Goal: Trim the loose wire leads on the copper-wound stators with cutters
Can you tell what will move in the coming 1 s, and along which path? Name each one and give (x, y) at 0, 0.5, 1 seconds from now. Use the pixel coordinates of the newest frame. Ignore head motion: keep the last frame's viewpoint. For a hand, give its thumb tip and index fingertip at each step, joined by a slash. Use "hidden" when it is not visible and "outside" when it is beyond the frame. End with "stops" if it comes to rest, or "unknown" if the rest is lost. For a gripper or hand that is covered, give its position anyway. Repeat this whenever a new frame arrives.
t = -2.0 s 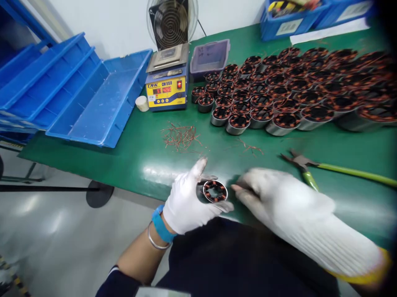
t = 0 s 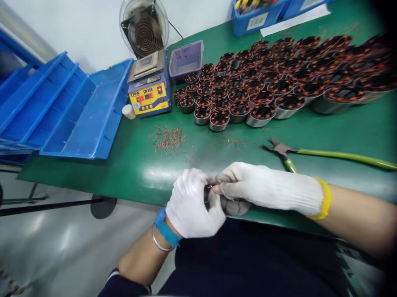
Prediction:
copper-wound stator: (210, 196) (218, 205) (240, 230)
left hand: (212, 200)/(213, 186) (209, 192)/(215, 181) (226, 230)/(226, 214)
right hand: (209, 198)/(227, 205) (227, 206)/(242, 225) (256, 231)/(273, 252)

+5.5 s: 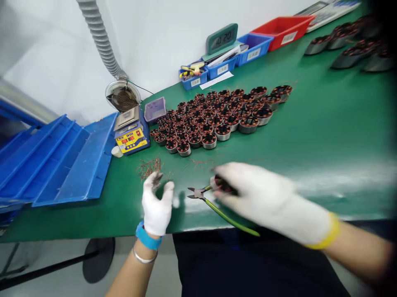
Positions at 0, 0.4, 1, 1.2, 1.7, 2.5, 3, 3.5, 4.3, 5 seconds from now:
copper-wound stator: (184, 148) (184, 148) (179, 215) (178, 214) (178, 213) (176, 214) (179, 214) (176, 217) (181, 219) (186, 225)
left hand: (168, 182)/(157, 173) (191, 150)/(186, 150) (194, 224)/(165, 203) (194, 220)/(154, 188) (190, 217)/(160, 186) (191, 223)/(168, 187) (190, 227)/(172, 193) (189, 219)/(186, 209) (190, 222)/(187, 211) (196, 246)/(193, 213)

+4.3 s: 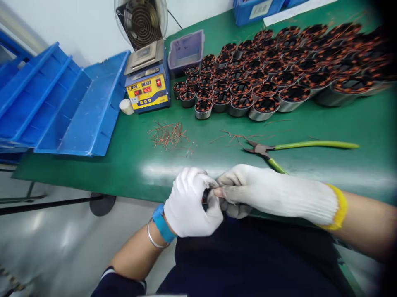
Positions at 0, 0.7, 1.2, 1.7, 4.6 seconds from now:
green-handled cutters: (266, 152) (266, 152) (266, 152) (266, 152) (226, 167)
copper-wound stator: (208, 198) (226, 212) (242, 243) (237, 244) (184, 178)
left hand: (214, 202)/(214, 189) (237, 239)/(229, 195) (243, 236)/(242, 236) (263, 268)/(255, 224) (172, 157)/(175, 146)
right hand: (209, 199)/(228, 211) (242, 226)/(246, 243) (250, 243)/(284, 271) (247, 249)/(268, 267) (237, 182)/(236, 167)

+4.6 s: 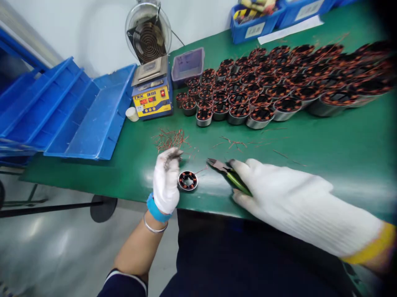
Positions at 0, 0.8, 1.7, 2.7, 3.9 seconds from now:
green-handled cutters: (227, 172) (238, 163) stops
copper-wound stator: (187, 181) outside hidden hidden hidden
copper-wound stator: (260, 118) (260, 118) (205, 200) (205, 197) (208, 196)
left hand: (176, 161)/(178, 151) (235, 144)/(232, 126) (224, 215)/(205, 195) (225, 207)/(184, 160) (220, 212)/(201, 168)
right hand: (237, 187)/(236, 172) outside (248, 225)/(230, 212) (214, 183)/(217, 189) (229, 206)/(225, 177)

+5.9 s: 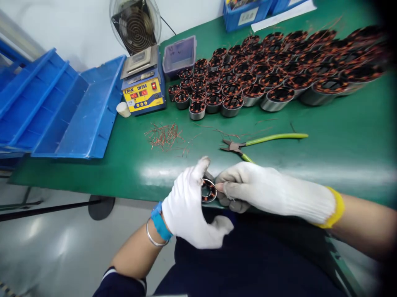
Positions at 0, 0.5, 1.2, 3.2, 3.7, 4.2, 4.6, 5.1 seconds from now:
green-handled cutters: (239, 148) (239, 148) (239, 148) (239, 148) (253, 142) (218, 185) (207, 179) (215, 167)
copper-wound stator: (207, 191) (222, 200) (237, 219) (186, 174) (186, 173) (188, 174) (188, 174) (175, 178)
left hand: (222, 218)/(212, 164) (230, 222)/(225, 185) (272, 280)/(263, 237) (186, 175)/(188, 176) (188, 171)/(189, 175) (190, 171)/(193, 173) (189, 171)/(192, 173) (153, 164)/(157, 150)
right hand: (213, 193)/(230, 204) (238, 211)/(250, 230) (266, 218)/(263, 237) unknown

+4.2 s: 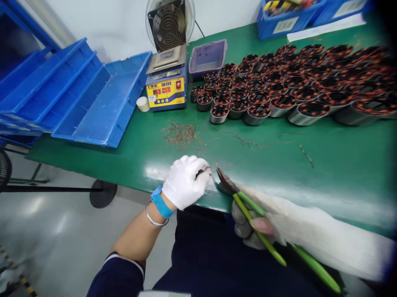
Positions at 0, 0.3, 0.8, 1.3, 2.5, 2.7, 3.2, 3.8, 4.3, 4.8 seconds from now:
green-handled cutters: (233, 190) (224, 182) (233, 171) (254, 159) stops
copper-wound stator: (202, 174) (201, 175) (191, 176) (271, 183) hidden hidden hidden hidden hidden hidden
copper-wound stator: (309, 112) (309, 112) (309, 112) (309, 112) (205, 190) (202, 189) (204, 189) (202, 189) stops
left hand: (204, 171)/(206, 174) (203, 172)/(205, 175) (172, 158)/(176, 146) (178, 152)/(171, 144) (219, 194)/(209, 188) (222, 206)/(190, 158) (220, 195)/(184, 151) (220, 196)/(186, 151) (219, 195)/(187, 150) (222, 198)/(189, 152)
right hand: (243, 219)/(221, 198) (229, 208)/(216, 198) (235, 185)/(237, 170) (255, 182)/(255, 166) (253, 209)/(242, 196) (260, 201)/(254, 183) (211, 176)/(217, 183) (208, 178)/(212, 179) (202, 176)/(205, 177) (228, 183)/(231, 182)

